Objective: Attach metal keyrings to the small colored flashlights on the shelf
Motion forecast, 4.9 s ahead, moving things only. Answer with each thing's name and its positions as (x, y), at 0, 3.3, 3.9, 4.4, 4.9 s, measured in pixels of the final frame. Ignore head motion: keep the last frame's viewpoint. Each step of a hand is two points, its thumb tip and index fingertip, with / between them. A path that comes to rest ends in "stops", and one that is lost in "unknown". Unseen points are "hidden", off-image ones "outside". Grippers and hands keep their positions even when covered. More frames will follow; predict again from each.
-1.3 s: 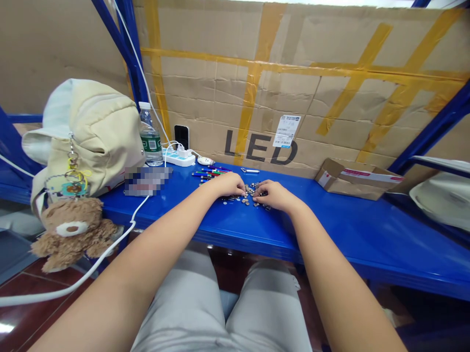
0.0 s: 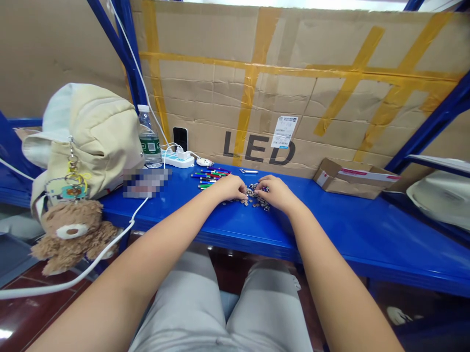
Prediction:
left hand: (245, 198)/(243, 199) (247, 198)/(247, 196) (243, 198)/(250, 198) (246, 189)/(248, 189) (245, 191)/(248, 192)

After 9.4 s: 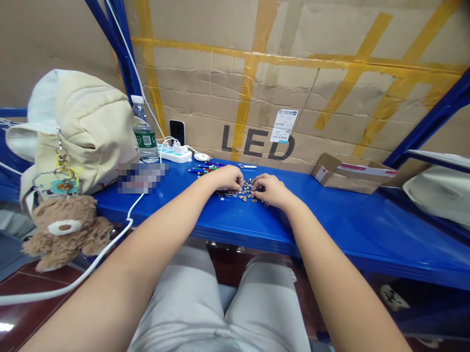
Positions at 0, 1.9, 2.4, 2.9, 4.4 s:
left hand: (238, 190)/(240, 189) (249, 187)/(243, 187) (245, 189)/(244, 188) (247, 182)/(244, 184) (238, 181)/(244, 182)

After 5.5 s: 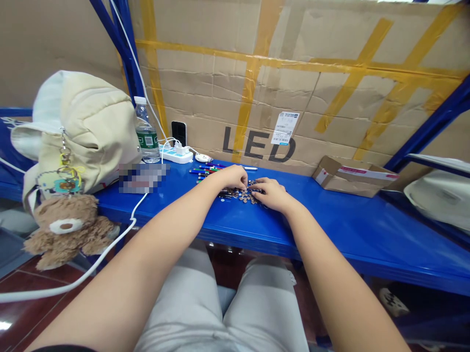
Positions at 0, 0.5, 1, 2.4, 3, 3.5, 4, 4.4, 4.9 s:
pile of small round metal parts: (245, 195) (240, 187) (238, 187) (238, 188) (236, 188) (236, 187) (236, 187) (236, 187) (243, 191)
left hand: (243, 189)/(245, 189) (232, 188)/(233, 188) (231, 190)/(232, 190) (231, 193)/(233, 191) (232, 195)/(228, 192) (231, 197)/(228, 193) (229, 193)/(230, 192) (230, 193)/(230, 190) (233, 195)/(233, 192)
right hand: (253, 192)/(248, 189) (242, 196)/(235, 189) (238, 199)/(232, 194) (242, 195)/(235, 195) (244, 192)/(237, 192) (239, 194)/(237, 195) (239, 194)/(238, 193) (241, 194)/(240, 196) (249, 187)/(247, 187)

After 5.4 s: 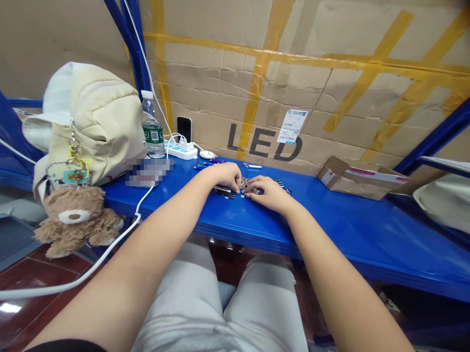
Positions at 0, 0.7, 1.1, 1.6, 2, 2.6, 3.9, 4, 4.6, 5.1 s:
left hand: (237, 193)/(238, 190) (236, 183)/(236, 184) (240, 182)/(236, 183) (237, 186)/(240, 186) (237, 183)/(239, 183) (236, 186)/(238, 187) stops
right hand: (248, 193)/(244, 194) (248, 192)/(243, 193) (251, 190)/(246, 192) (252, 190)/(247, 192) (248, 183)/(244, 183) (246, 186)/(243, 187) (250, 184)/(245, 186) (251, 185)/(245, 186) (250, 187)/(244, 190) (240, 184)/(238, 185)

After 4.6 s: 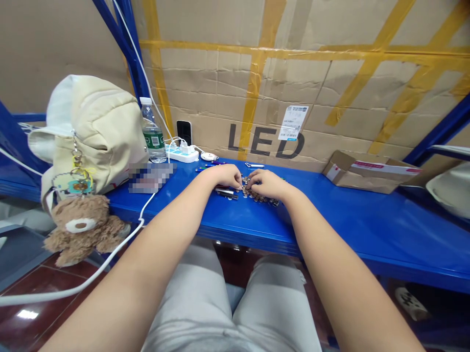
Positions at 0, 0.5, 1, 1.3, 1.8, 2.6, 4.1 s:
left hand: (239, 189)/(240, 189) (237, 189)/(238, 189) (237, 190)/(239, 189) (236, 190)/(238, 188) (234, 176)/(239, 177) (238, 180)/(240, 182) (235, 176)/(236, 177)
right hand: (253, 187)/(247, 190) (243, 185)/(241, 185) (244, 185)/(243, 186) (241, 186)/(243, 187) (243, 186)/(246, 187) (246, 181)/(244, 182) (249, 181)/(248, 182)

